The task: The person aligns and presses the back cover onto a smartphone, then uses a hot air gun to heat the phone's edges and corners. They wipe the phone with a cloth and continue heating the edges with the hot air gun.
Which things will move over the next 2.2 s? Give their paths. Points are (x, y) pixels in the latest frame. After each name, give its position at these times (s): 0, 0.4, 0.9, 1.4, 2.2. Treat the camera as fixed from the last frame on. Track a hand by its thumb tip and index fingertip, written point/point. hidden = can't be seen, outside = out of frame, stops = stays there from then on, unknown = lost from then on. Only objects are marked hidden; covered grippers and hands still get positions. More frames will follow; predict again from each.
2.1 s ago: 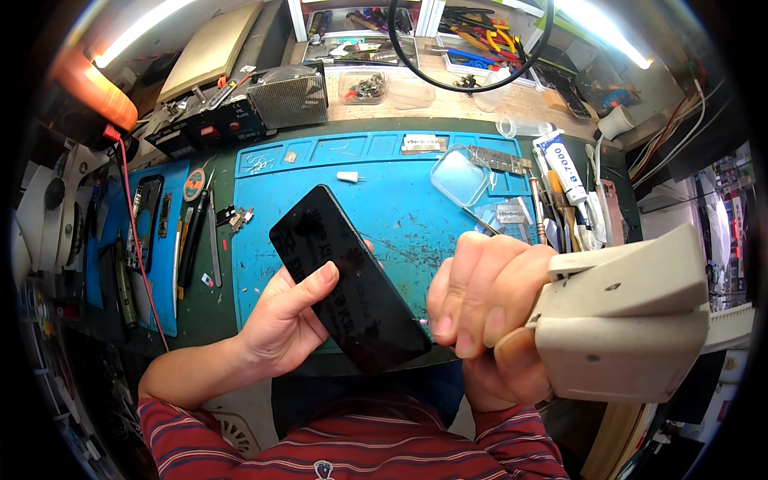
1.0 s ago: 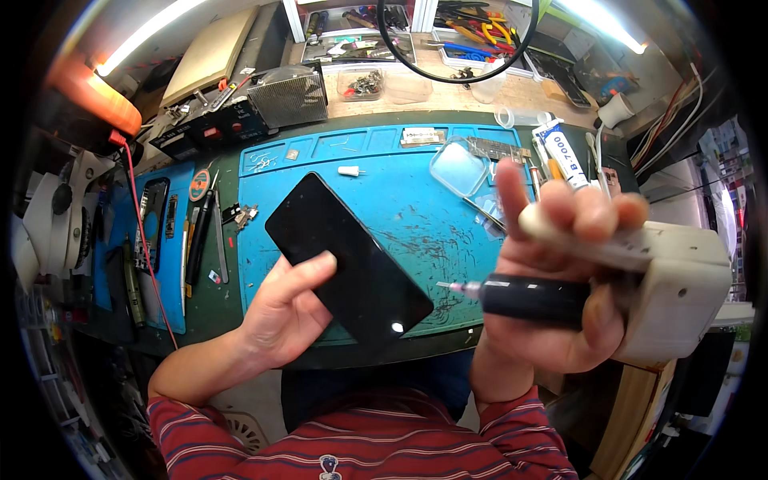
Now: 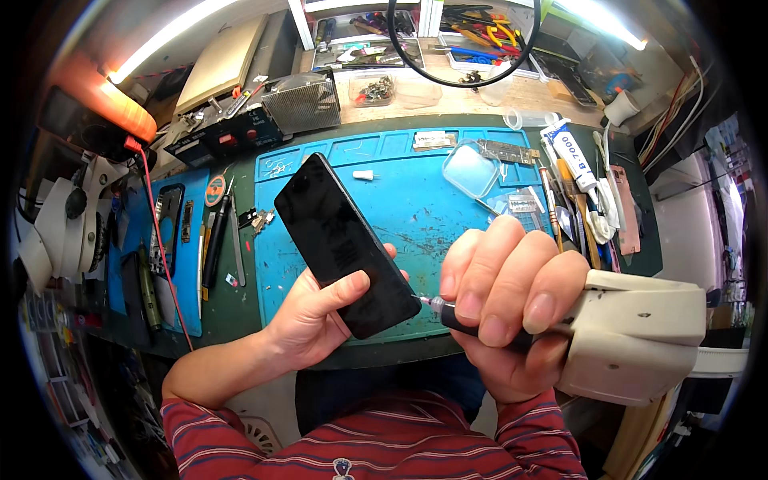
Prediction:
beige glue dispenser gun with black syringe: (606, 336) (598, 322) (592, 315) (595, 310) (598, 305)
right hand: (557, 371)/(538, 319) (550, 355)/(529, 305) (544, 345)/(519, 301) (537, 337)/(518, 301) (536, 353)/(519, 308)

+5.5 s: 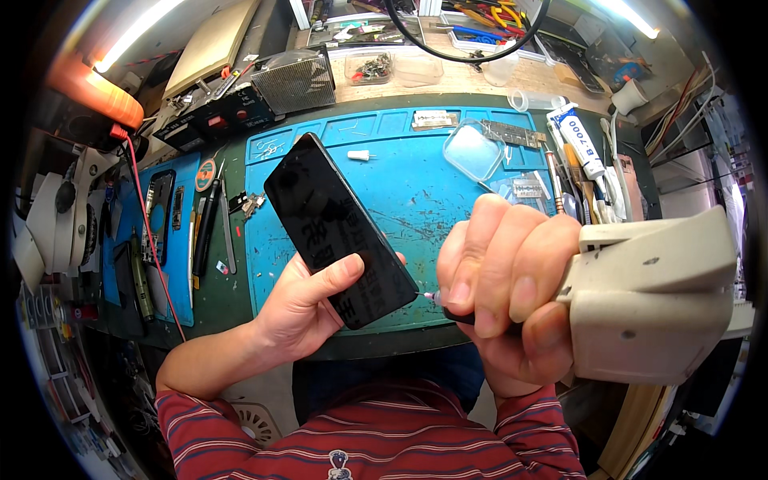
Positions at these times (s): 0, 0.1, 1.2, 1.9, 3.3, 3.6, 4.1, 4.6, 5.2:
black smartphone: (340, 232) (339, 232) (339, 231) (381, 269) (364, 295) stops
beige glue dispenser gun with black syringe: hidden hidden (613, 297) (626, 282) (548, 176) stops
white wiping cloth: hidden hidden hidden hidden (503, 308) (473, 319) (527, 331) (612, 324) (511, 344)
small translucent squeeze bottle: (499, 67) (499, 67) (499, 67) (499, 67) hidden hidden hidden (481, 55) (490, 331)
left hand: (356, 259)/(375, 239) (356, 259)/(375, 239) (355, 255)/(372, 237) (371, 283)/(388, 262) (457, 317)/(460, 230) (453, 310)/(467, 276) (487, 343)/(489, 334) (496, 80)/(482, 45) (456, 328)/(511, 311)

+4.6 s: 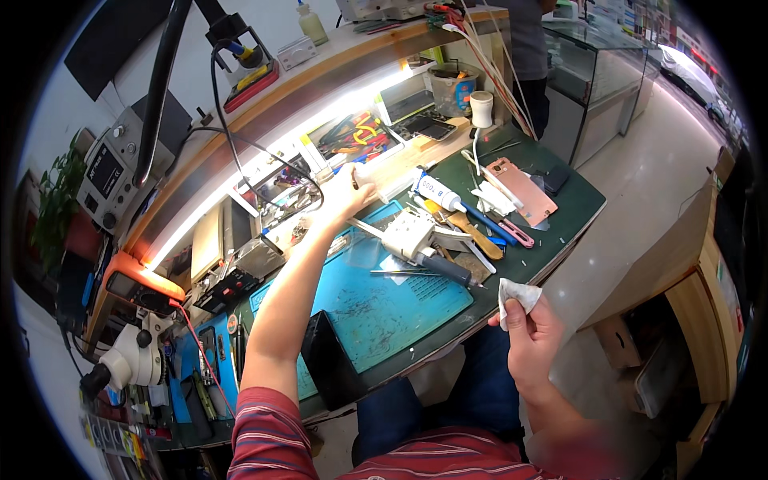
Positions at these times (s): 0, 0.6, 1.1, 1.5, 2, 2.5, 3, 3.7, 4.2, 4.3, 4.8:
black smartphone: (330, 360) (330, 360) (330, 360) (330, 360) (330, 360) (330, 360) (327, 357) (356, 404) (349, 400) stops
white wiping cloth: (517, 298) (440, 358) (433, 364) (432, 363) (451, 361) (448, 351) (472, 347) (390, 343) (387, 357) (388, 357) (394, 354)
small translucent squeeze bottle: (358, 179) (392, 350) (382, 354) (382, 352) (339, 270) stops
left hand: (373, 190)/(355, 171) (373, 357)/(397, 332) (362, 358)/(386, 338) (361, 356)/(386, 336) (343, 283)/(327, 248) (313, 355)/(302, 376) (334, 346)/(318, 349) (351, 407)/(364, 379) (347, 403)/(360, 382) (347, 403)/(360, 381) (343, 397)/(355, 368)
right hand: (511, 302)/(502, 289) (452, 357)/(434, 361) (444, 363)/(427, 365) (444, 363)/(426, 364) (462, 359)/(443, 360) (461, 351)/(443, 351) (479, 347)/(463, 346) (407, 346)/(382, 343) (404, 355)/(385, 357) stops

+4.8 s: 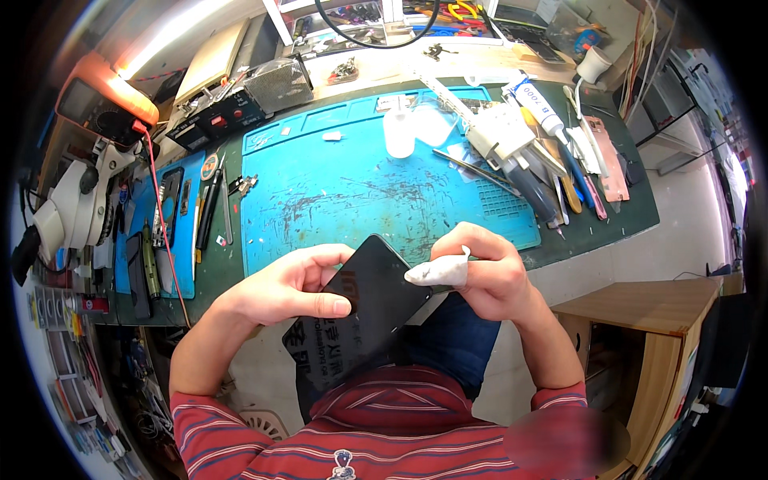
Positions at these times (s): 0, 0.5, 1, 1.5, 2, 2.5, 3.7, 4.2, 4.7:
black smartphone: (359, 308) (357, 299) (361, 280) (367, 283) (365, 280) (363, 280) (359, 245) (367, 242) (372, 240)
white wiping cloth: (439, 271) (447, 260) (437, 249) (449, 237) (440, 241) (425, 262) (424, 294) (442, 288) (463, 281)
left hand: (350, 310)/(374, 271) (349, 294)/(369, 252) (352, 266)/(365, 227) (360, 270)/(370, 227) (356, 264)/(365, 222) (353, 261)/(362, 220) (346, 220)/(353, 199) (346, 212)/(359, 199) (346, 212)/(354, 202)
right hand: (454, 277)/(436, 274) (457, 272)/(432, 260) (451, 259)/(429, 239) (456, 248)/(434, 229) (452, 252)/(423, 236) (440, 274)/(410, 260) (430, 304)/(405, 297) (437, 303)/(424, 292) (449, 288)/(441, 275)

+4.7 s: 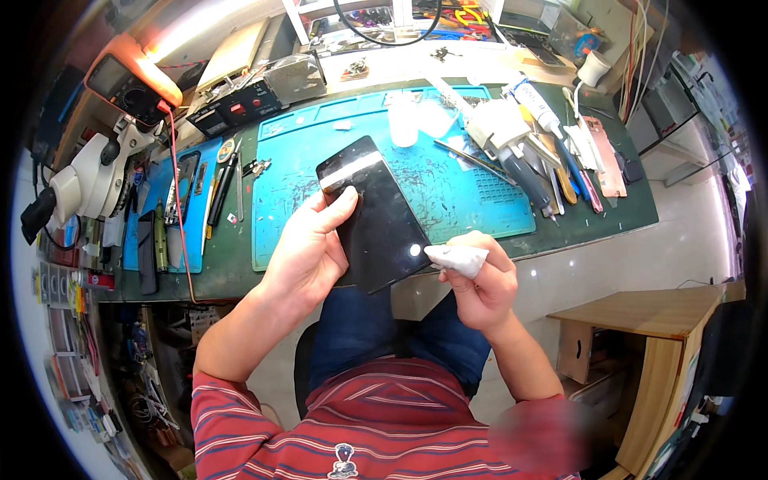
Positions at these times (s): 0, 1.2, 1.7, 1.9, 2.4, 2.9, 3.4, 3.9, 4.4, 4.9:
black smartphone: (373, 215) (376, 203) (361, 190) (345, 200) (338, 216) (337, 222) (337, 230) (337, 230) (337, 230) (345, 226)
white wiping cloth: (458, 258) (427, 273) (484, 230) (475, 229) (448, 211) (460, 206) (424, 216) (415, 180) (424, 204) (472, 239)
left hand: (351, 189)/(360, 182) (348, 180)/(358, 168) (341, 179)/(343, 161) (326, 188)/(328, 169) (316, 197)/(325, 179) (343, 210)/(346, 185) (385, 204)/(403, 193) (371, 178)/(387, 174) (347, 188)/(373, 184) (351, 221)/(305, 200)
right hand: (445, 265)/(437, 251) (422, 281)/(403, 264) (493, 242)/(469, 217) (484, 236)/(464, 215) (470, 236)/(457, 225) (477, 203)/(455, 185) (433, 201)/(411, 189) (456, 179)/(434, 179) (424, 211)/(422, 205) (487, 243)/(487, 237)

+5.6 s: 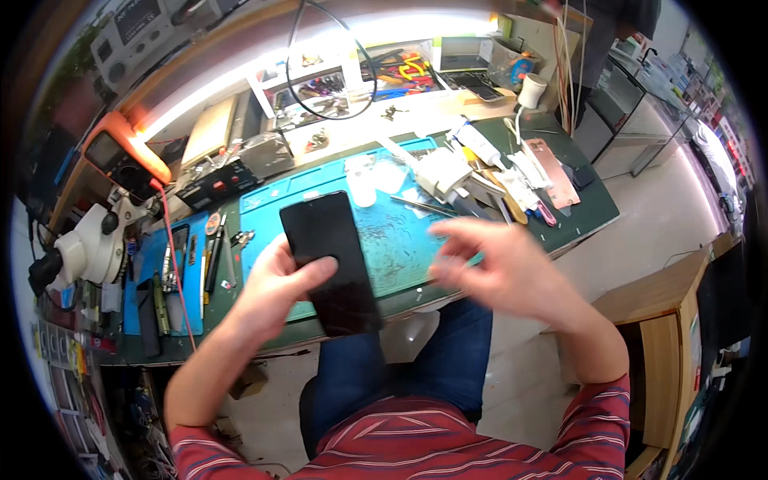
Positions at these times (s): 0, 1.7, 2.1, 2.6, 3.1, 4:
black smartphone: (331, 263) (357, 271) (346, 269) (344, 295) (339, 296) (339, 298)
beige glue dispenser gun with black syringe: (443, 174) (457, 157) (582, 163) (511, 136) (342, 125) (316, 142)
left hand: (331, 268)/(330, 242) (355, 255)/(361, 228) (343, 252)/(354, 222) (340, 265)/(351, 247) (334, 281)/(346, 261) (331, 283)/(339, 262)
right hand: (438, 270)/(443, 234) (486, 185)/(494, 158) (581, 184)/(602, 149) (513, 188)/(495, 108) (422, 161)/(398, 127) (391, 207)/(387, 184)

